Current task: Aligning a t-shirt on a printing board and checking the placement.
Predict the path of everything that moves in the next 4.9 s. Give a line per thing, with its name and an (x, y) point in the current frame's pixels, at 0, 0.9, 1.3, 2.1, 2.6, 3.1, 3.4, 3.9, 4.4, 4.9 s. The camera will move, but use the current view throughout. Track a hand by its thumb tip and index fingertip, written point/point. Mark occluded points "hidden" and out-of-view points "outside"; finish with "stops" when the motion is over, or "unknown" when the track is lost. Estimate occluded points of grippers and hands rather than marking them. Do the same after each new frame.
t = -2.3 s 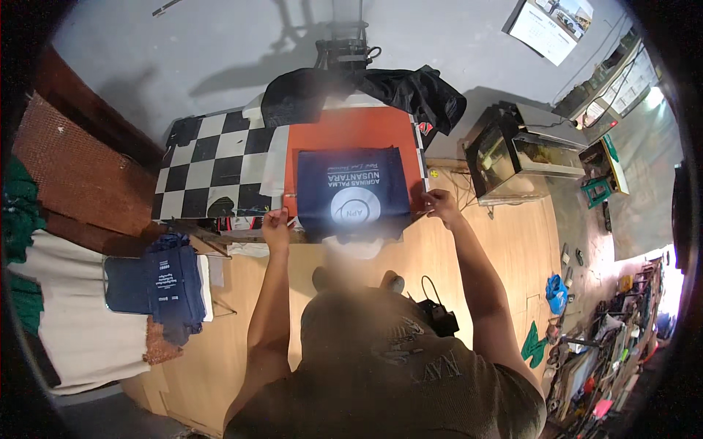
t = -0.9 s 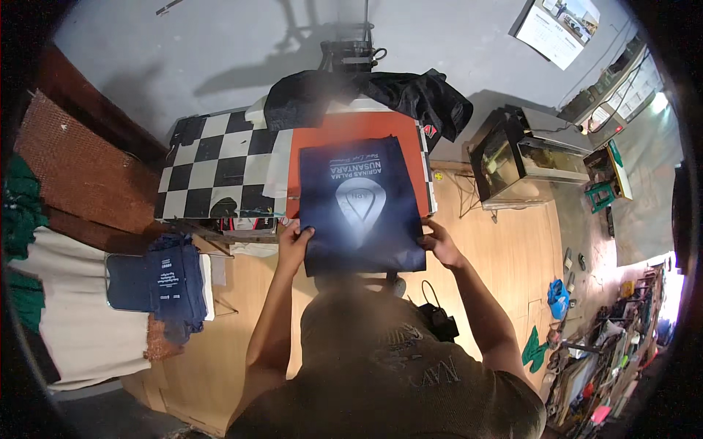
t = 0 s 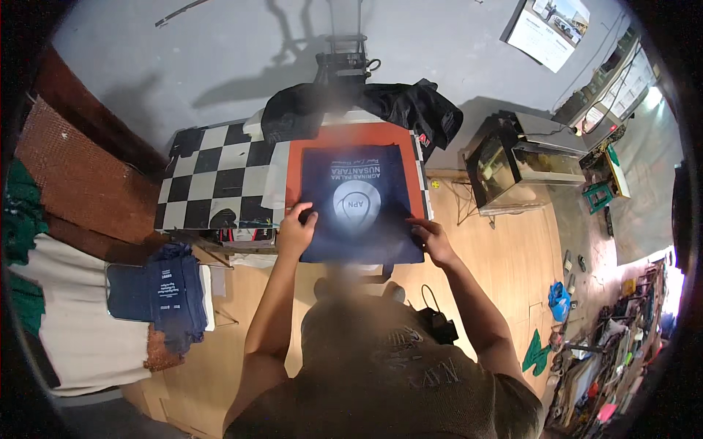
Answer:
navy fabric bag with white logo: (358, 204) (360, 187) (358, 187) (357, 190) (356, 180) stops
left hand: (315, 215)/(311, 204) (312, 207)/(307, 188) (300, 237)/(299, 234) (321, 240)/(319, 231) (315, 221)/(310, 209) (312, 225)/(307, 207) (312, 226)/(307, 208) (311, 224)/(304, 206) (310, 226)/(299, 212) (312, 222)/(307, 221)
right hand: (414, 233)/(407, 221) (408, 218)/(407, 201) (424, 222)/(425, 221) (411, 249)/(408, 231) (410, 223)/(407, 210) (408, 222)/(405, 215) (406, 223)/(402, 214) (410, 222)/(403, 213) (413, 220)/(407, 212) (416, 218)/(413, 209)

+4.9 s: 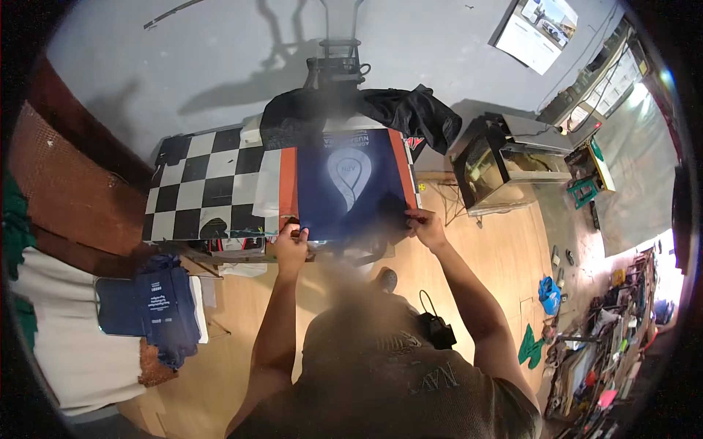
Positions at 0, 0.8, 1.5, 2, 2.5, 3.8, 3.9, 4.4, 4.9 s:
left hand: (306, 229)/(300, 229) (294, 221)/(290, 220) (307, 274)/(305, 269) (263, 273)/(259, 277) (305, 235)/(305, 224) (300, 234)/(300, 230) stops

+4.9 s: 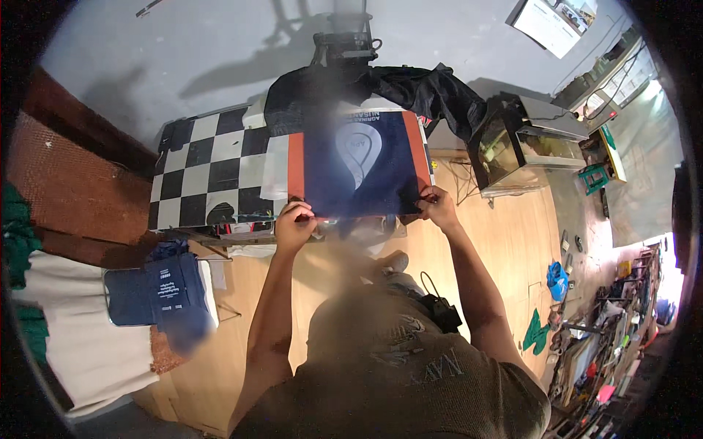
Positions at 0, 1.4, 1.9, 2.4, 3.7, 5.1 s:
left hand: (314, 218)/(310, 214) (369, 174)/(364, 148) (366, 178)/(363, 149) (349, 168)/(339, 146) (349, 149)/(336, 142) (360, 180)/(352, 157)
right hand: (418, 203)/(421, 198) (419, 203)/(422, 197) (363, 173)/(364, 150) (368, 165)/(368, 147) (346, 147)/(348, 138) (361, 181)/(371, 147)

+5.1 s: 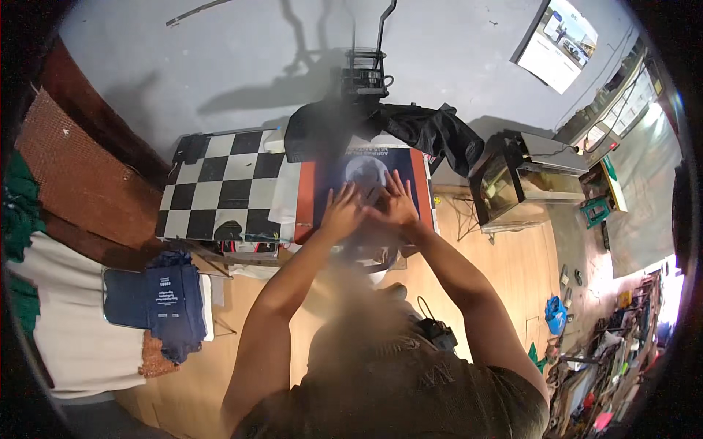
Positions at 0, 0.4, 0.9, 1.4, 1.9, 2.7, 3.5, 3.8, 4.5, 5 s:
left hand: (365, 211)/(359, 188) (365, 212)/(358, 188) (396, 247)/(402, 236) (396, 237)/(399, 228) (394, 251)/(381, 239) (399, 249)/(395, 229) (392, 244)/(389, 236) (396, 242)/(394, 237) (396, 239)/(397, 231) (385, 263)/(383, 257)
right hand: (366, 212)/(378, 180) (368, 218)/(377, 191) (367, 215)/(372, 198) (378, 189)/(396, 174) (366, 209)/(372, 199) (372, 203)/(371, 196) (378, 180)/(377, 198) (364, 190)/(375, 203) (371, 172)/(371, 197) (372, 187)/(377, 203)

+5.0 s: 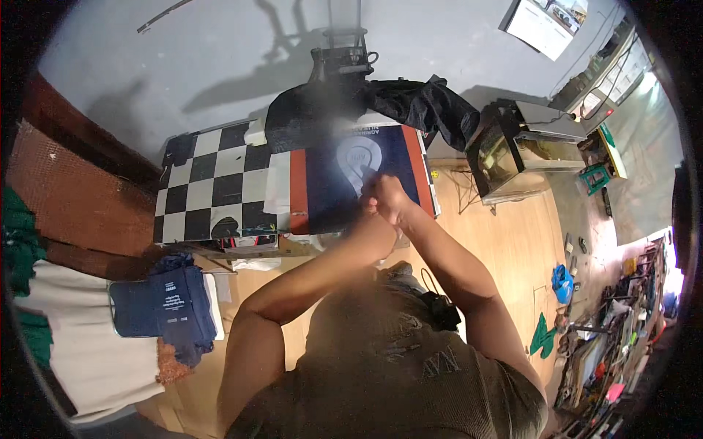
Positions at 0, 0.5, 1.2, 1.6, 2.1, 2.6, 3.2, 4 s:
left hand: (386, 245)/(384, 239) (393, 230)/(387, 203) (404, 230)/(400, 222) (332, 184)/(340, 194) (376, 194)/(385, 203) (406, 211)/(400, 199) (404, 206)/(400, 201) (375, 184)/(384, 191)
right hand: (365, 168)/(372, 185) (386, 159)/(377, 173) (442, 153)/(440, 169) (404, 194)/(399, 214) (390, 223)/(381, 216) (381, 256)/(365, 230) (375, 239)/(367, 194) (392, 206)/(383, 196)

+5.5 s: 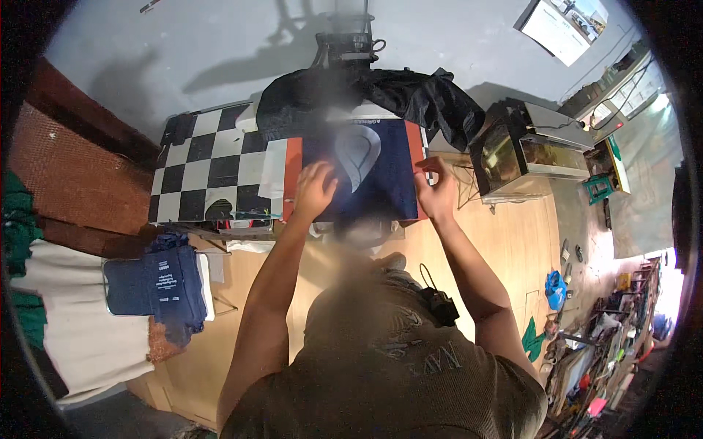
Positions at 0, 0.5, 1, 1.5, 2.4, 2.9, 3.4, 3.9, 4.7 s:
left hand: (335, 181)/(332, 167) (336, 179)/(331, 166) (335, 179)/(331, 166) (335, 179)/(331, 166) (335, 179)/(331, 166) (334, 179)/(331, 166) (334, 180)/(331, 167) (335, 179)/(331, 167) (351, 180)/(344, 167)
right hand: (414, 177)/(421, 166) (415, 186)/(409, 168) (409, 191)/(403, 171) (415, 206)/(404, 186) (410, 188)/(407, 170) (422, 172)/(417, 148) (425, 215)/(400, 197) (381, 190)/(396, 151) unknown

